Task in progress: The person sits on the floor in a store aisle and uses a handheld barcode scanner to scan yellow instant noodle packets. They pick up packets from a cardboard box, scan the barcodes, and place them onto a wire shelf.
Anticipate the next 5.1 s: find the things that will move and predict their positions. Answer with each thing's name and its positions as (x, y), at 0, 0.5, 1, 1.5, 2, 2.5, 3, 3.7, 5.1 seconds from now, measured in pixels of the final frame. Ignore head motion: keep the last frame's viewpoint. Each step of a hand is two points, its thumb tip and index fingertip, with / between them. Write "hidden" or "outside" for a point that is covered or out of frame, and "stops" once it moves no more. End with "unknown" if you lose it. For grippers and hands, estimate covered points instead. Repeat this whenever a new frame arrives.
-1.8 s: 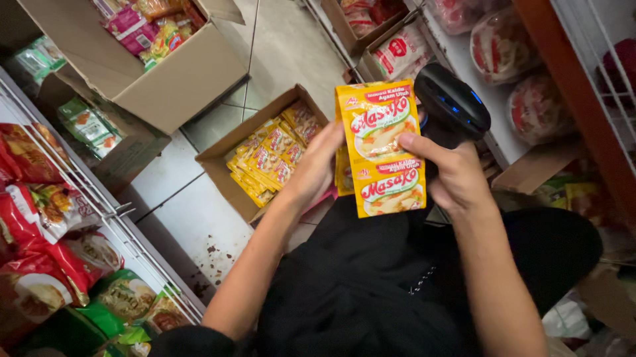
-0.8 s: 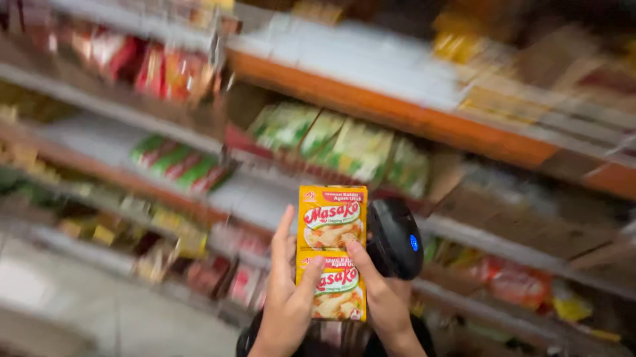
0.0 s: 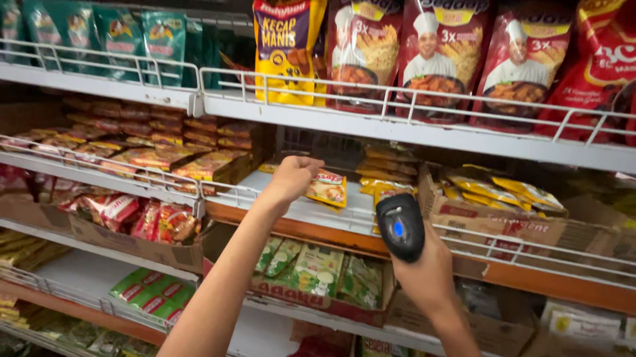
black handheld barcode scanner: (400, 226) (331, 210) (332, 210) (333, 208) (343, 243) outside outside outside outside
yellow Masako sachet strip: (320, 186) (264, 183) (279, 179) (277, 174) (259, 180) hidden hidden hidden hidden
left hand: (318, 166)/(324, 163) (260, 178)/(258, 181) (285, 202)/(264, 162) (276, 198)/(279, 185) (258, 236)/(255, 211) outside outside outside outside
right hand: (394, 244)/(402, 217) (343, 232)/(344, 212) (338, 232)/(346, 214) (336, 229)/(346, 213) (324, 259)/(337, 246) outside outside outside outside

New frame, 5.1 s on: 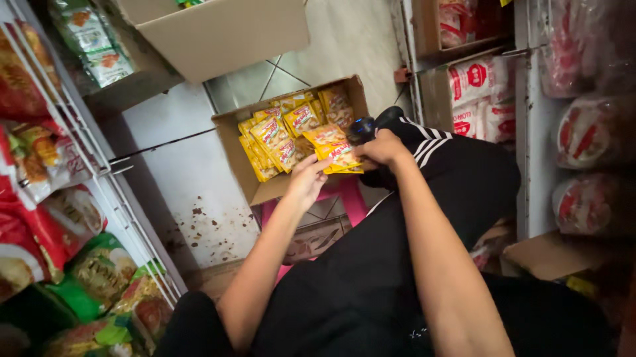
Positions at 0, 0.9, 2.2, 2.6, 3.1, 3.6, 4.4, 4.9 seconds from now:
black handheld barcode scanner: (363, 131) (361, 124) (397, 101) (370, 143) (375, 162) (503, 237) outside outside
long yellow Masako sachet strip: (332, 149) (332, 149) (348, 129) (334, 129) (337, 137) (429, 214) (577, 333) (564, 333)
left hand: (327, 160)/(326, 152) (324, 149)/(327, 140) (337, 132)/(332, 131) (328, 133)/(322, 133) (333, 149)/(330, 140) (429, 225)/(422, 217) (576, 321)/(567, 312) (563, 318)/(558, 309)
right hand: (354, 152)/(367, 150) (346, 140)/(352, 140) (374, 118)/(376, 116) (373, 162)/(381, 146) (390, 181)/(388, 161) (464, 266)/(469, 228) outside outside

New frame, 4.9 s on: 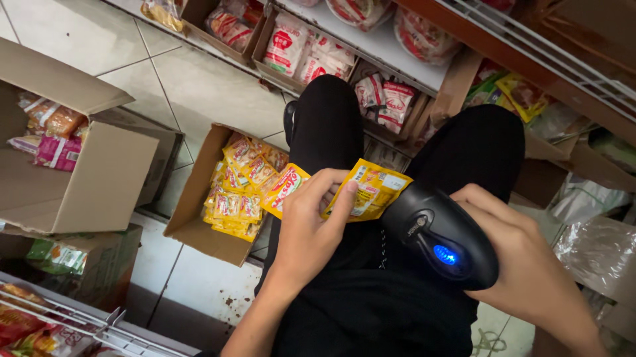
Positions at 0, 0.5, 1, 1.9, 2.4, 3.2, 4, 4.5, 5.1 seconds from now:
black handheld barcode scanner: (442, 238) (409, 154) (442, 105) (489, 208) (453, 181) (452, 162) (449, 207) (456, 212) (452, 189)
long yellow Masako sachet strip: (368, 191) (339, 158) (322, 160) (406, 161) (391, 154) (370, 162) (368, 163) (373, 162) (364, 153)
left hand: (354, 185)/(353, 178) (338, 175)/(335, 154) (310, 206)/(307, 180) (401, 167)/(406, 115) (397, 152)/(396, 104) (355, 166)/(352, 142) (377, 169)/(378, 120) (377, 160)/(389, 115) (369, 140)/(365, 102)
right hand: (453, 277)/(438, 221) (382, 191)/(372, 164) (412, 143)/(387, 124) (491, 249)/(501, 164) (426, 213)/(419, 187) (421, 190)/(431, 155) (424, 231)/(437, 199) (424, 236)/(431, 205) (418, 223)/(415, 199)

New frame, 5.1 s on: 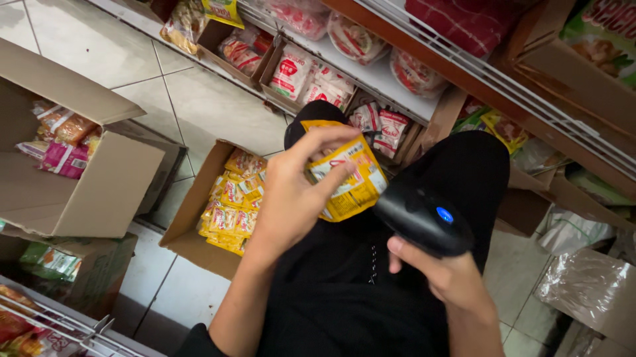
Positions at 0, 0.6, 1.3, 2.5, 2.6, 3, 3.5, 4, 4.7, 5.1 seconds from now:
black handheld barcode scanner: (425, 218) (413, 203) (485, 183) (489, 153) (488, 153) (502, 145) (460, 163) (434, 218) (400, 173) (332, 175)
long yellow Masako sachet strip: (348, 177) (331, 182) (355, 170) (380, 142) (378, 148) (375, 150) (273, 168) (325, 167) (301, 156) (193, 153)
left hand: (353, 166)/(352, 133) (317, 241)/(313, 225) outside (375, 157)/(368, 119) (371, 169)/(365, 127) (351, 171)/(345, 147) (270, 158)/(243, 122) (317, 174)/(300, 139) (270, 143)/(275, 115) (149, 152)/(145, 115)
right hand: (392, 245)/(392, 223) (389, 230)/(367, 198) (465, 241)/(421, 182) (445, 188)/(437, 148) (449, 188)/(438, 150) (489, 177)/(456, 132) (424, 202)/(433, 172) (444, 252)/(433, 199) (380, 220)/(373, 187) (321, 234)/(278, 192)

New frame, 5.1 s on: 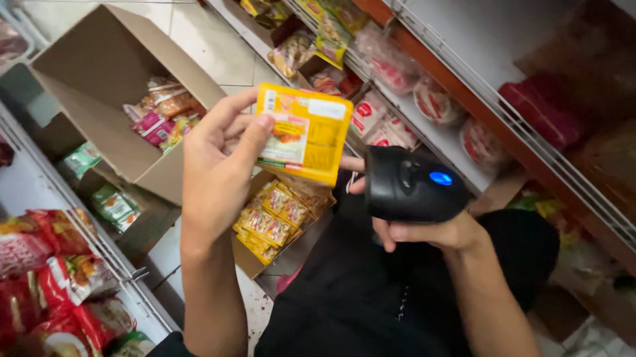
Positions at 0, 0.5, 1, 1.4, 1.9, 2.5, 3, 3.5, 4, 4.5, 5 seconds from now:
black handheld barcode scanner: (414, 186) (445, 153) (502, 228) (485, 261) (464, 289) (462, 297) (464, 296) (461, 235) (431, 191) (468, 174) (447, 242)
long yellow Masako sachet strip: (301, 134) (329, 119) (403, 191) (417, 187) (413, 189) (409, 186) (410, 188) (413, 176) (343, 177) (372, 179) (399, 180)
left hand: (272, 122)/(275, 93) (310, 175)/(291, 94) (395, 197)/(395, 184) (403, 198)/(404, 179) (400, 199)/(403, 181) (397, 195)/(396, 174) (399, 196)/(396, 178) (385, 189)/(390, 163) (335, 210)/(330, 164) (355, 179)/(359, 167) (391, 183)/(386, 162)
right hand: (390, 236)/(358, 189) (441, 199)/(378, 146) (459, 256)/(463, 228) (490, 299)/(494, 248) (475, 292)/(485, 266) (477, 301)/(482, 267) (472, 301)/(478, 268) (425, 262)/(435, 191) (421, 229)/(384, 193) (429, 205)/(430, 168) (452, 264)/(456, 221)

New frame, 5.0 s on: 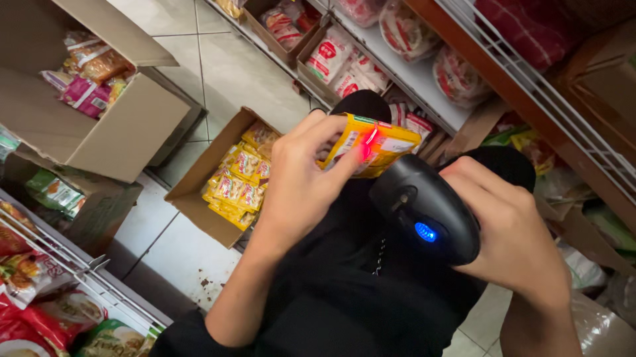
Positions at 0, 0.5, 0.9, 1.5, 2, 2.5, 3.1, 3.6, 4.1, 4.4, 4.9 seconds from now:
black handheld barcode scanner: (424, 210) (425, 217) (427, 221) (456, 151) (426, 206) (422, 235) (435, 130) (444, 141) (422, 213) (444, 151) (446, 106)
long yellow Masako sachet strip: (370, 147) (375, 149) (377, 145) (361, 144) (349, 157) (353, 154) (326, 136) (331, 157) (343, 156) (326, 147) (342, 139)
left hand: (360, 151)/(353, 128) (367, 157)/(362, 132) (370, 161)/(359, 130) (360, 188)/(358, 141) (350, 178)/(344, 150) (352, 180)/(343, 147) (327, 188)/(317, 123) (329, 166)/(319, 148) (339, 164)/(325, 141) (305, 148)/(314, 120) (326, 152)/(329, 136)
right hand: (431, 232)/(433, 187) (428, 234)/(431, 190) (433, 243)/(433, 198) (421, 191)/(398, 157) (438, 231)/(426, 189) (431, 246)/(417, 205) (413, 179)/(385, 146) (412, 182)/(416, 150) (435, 240)/(423, 186) (424, 200)/(412, 143) (430, 147)/(388, 122)

